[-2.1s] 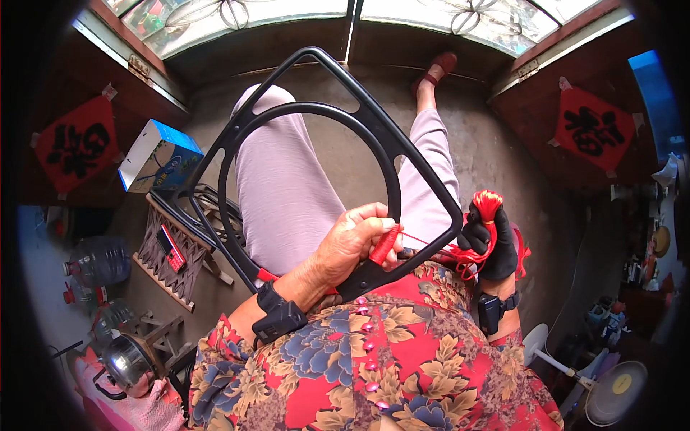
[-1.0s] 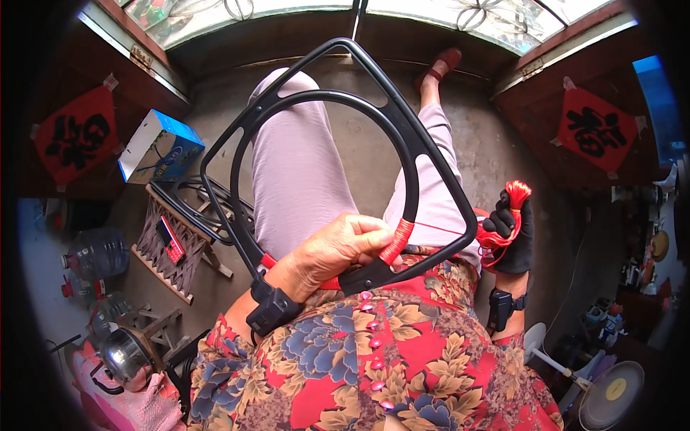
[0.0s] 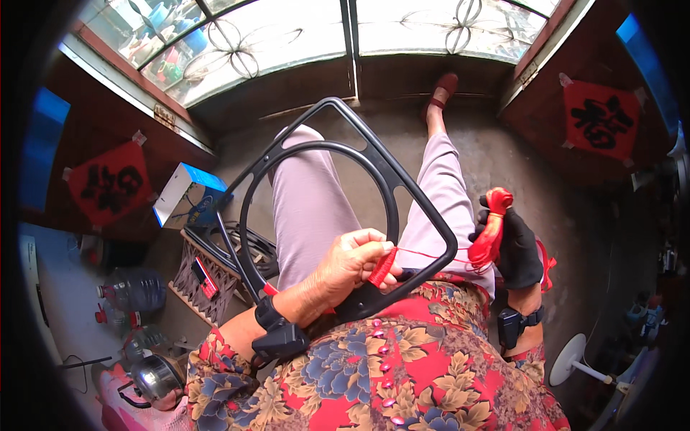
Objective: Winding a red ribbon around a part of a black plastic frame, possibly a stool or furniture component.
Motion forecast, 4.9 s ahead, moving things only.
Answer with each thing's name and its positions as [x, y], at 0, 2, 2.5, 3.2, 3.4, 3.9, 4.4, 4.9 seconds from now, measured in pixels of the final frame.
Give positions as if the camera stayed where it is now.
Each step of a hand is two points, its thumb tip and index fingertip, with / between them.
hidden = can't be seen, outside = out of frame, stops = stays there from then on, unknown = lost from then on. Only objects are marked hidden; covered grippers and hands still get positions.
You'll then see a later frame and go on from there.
red ribbon bundle: [491, 228] [433, 252] [404, 235] [388, 197] [520, 210] [493, 223] [387, 234] [386, 222]
left hand: [386, 244]/[388, 246] [382, 243]/[386, 247] [383, 252]/[382, 248] [362, 231]/[392, 245] [364, 230]/[395, 246] [382, 242]/[387, 244] [382, 241]/[392, 235] [364, 231]/[389, 236]
right hand: [510, 207]/[486, 204] [445, 247]/[435, 226] [413, 231]/[397, 215] [426, 231]/[419, 212] [523, 204]/[513, 193] [505, 223]/[494, 210] [405, 241]/[392, 229] [420, 218]/[411, 223]

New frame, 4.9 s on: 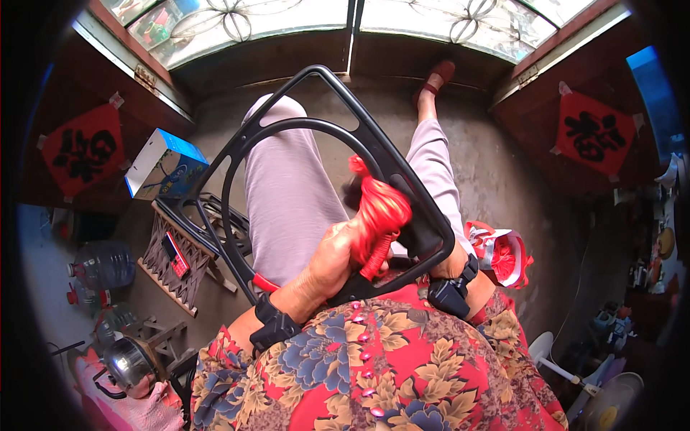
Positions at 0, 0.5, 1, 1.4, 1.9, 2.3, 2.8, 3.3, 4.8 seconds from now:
red ribbon bundle: [377, 207] [518, 232] [408, 247] [387, 228] [446, 194] [514, 242] [404, 228] [389, 225] [386, 232]
left hand: [356, 214]/[381, 222] [366, 223]/[381, 235] [379, 232]/[379, 233] [368, 221]/[382, 226] [371, 228]/[391, 235] [378, 228]/[388, 234] [375, 225]/[377, 228] [369, 218]/[385, 227] [361, 213]/[381, 219]
right hand: [414, 205]/[402, 210] [528, 215]/[523, 224] [430, 243]/[414, 219] [404, 240]/[395, 214] [480, 195]/[469, 168] [536, 226]/[523, 212] [417, 240]/[395, 209] [416, 221]/[402, 210] [410, 238]/[403, 209]

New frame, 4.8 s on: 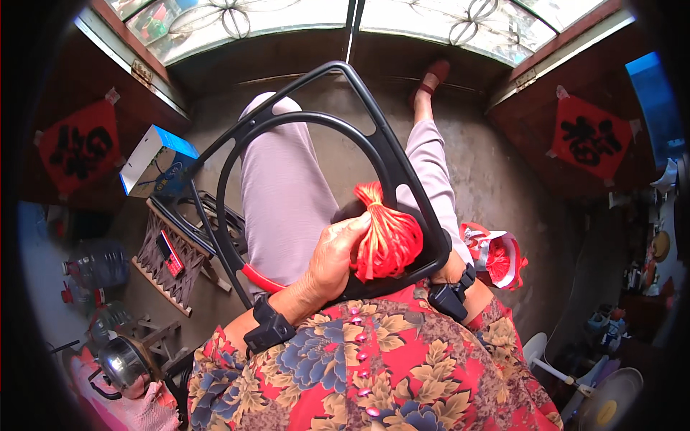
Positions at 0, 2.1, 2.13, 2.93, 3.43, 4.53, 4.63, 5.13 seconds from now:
red ribbon bundle: [384, 233] [465, 264] [466, 263] [485, 234] [416, 264] [373, 206] [378, 212] [392, 258]
left hand: [360, 214]/[378, 220] [384, 222]/[394, 236] [385, 223]/[395, 237] [383, 233]/[385, 238] [384, 241]/[384, 247] [391, 252]/[389, 240] [388, 247]/[385, 239] [390, 241]/[391, 241]
right hand: [407, 239]/[400, 210] [475, 247]/[460, 251] [475, 250]/[461, 254] [509, 224]/[488, 211] [420, 271]/[419, 200] [387, 215]/[374, 205] [389, 211]/[378, 204] [425, 268]/[409, 237]

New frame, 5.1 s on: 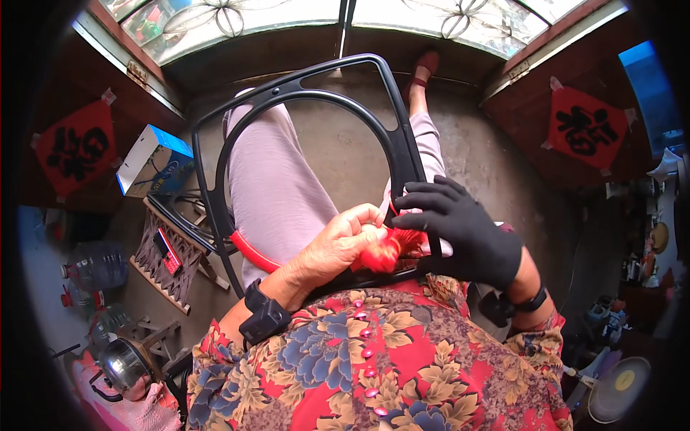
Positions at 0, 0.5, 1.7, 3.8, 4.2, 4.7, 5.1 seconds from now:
red ribbon bundle: [388, 246] [540, 242] [383, 229] [404, 245] [544, 225] [383, 158] [370, 206]
left hand: [386, 229]/[387, 229] [386, 223]/[387, 232] [386, 226]/[383, 226] [383, 216]/[384, 219] [379, 213]/[382, 220] [384, 220]/[381, 220] [380, 222]/[377, 219]
right hand: [422, 255]/[404, 223] [538, 245]/[525, 223] [418, 231]/[398, 202] [417, 257]/[415, 230] [551, 256]/[544, 225] [407, 169]/[401, 149] [401, 194]/[388, 172]

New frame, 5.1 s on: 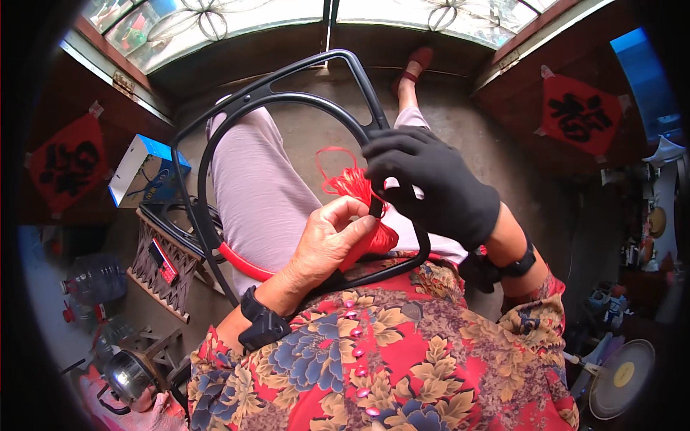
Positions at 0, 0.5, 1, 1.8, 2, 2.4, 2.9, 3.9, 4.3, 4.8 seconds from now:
red ribbon bundle: [361, 207] [356, 242] [530, 183] [354, 200] [377, 232] [456, 228] [523, 156] [366, 186] [395, 209] [400, 222]
left hand: [373, 222]/[369, 219] [360, 203]/[364, 204] [364, 208]/[369, 213] [368, 223]/[368, 210] [372, 214]/[374, 211] [367, 212]/[368, 215] [373, 214]/[376, 214] [374, 217]/[374, 215] [372, 218]/[374, 217] [368, 208]/[370, 208]
right hand: [393, 193]/[378, 172] [381, 250]/[375, 223] [539, 184]/[522, 174] [355, 187]/[340, 164] [409, 236]/[391, 204] [462, 215]/[439, 196] [529, 175]/[528, 153] [402, 226]/[406, 212] [410, 239]/[408, 190] [396, 254]/[396, 208]

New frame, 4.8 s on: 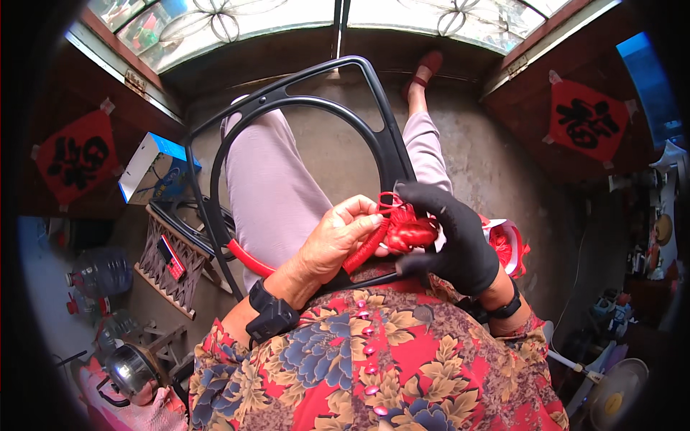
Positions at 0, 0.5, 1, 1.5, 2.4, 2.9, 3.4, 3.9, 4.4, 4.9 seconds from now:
red ribbon bundle: [408, 228] [407, 238] [532, 230] [540, 230] [464, 152] [351, 181] [393, 256] [562, 228] [550, 230] [376, 140]
left hand: [377, 214]/[378, 214] [373, 220]/[383, 226] [376, 220]/[383, 224] [372, 211]/[374, 214] [380, 220]/[382, 223] [380, 224]/[376, 208] [373, 213]/[377, 219] [378, 221]/[382, 228] [375, 216]/[378, 218] [379, 225]/[378, 218]
right hand: [402, 259]/[404, 215] [422, 253]/[414, 227] [532, 227]/[524, 217] [556, 231]/[548, 222] [468, 158]/[471, 124] [364, 205]/[346, 191] [408, 269]/[405, 242] [557, 235]/[549, 230] [555, 227]/[556, 225] [363, 190]/[358, 179]

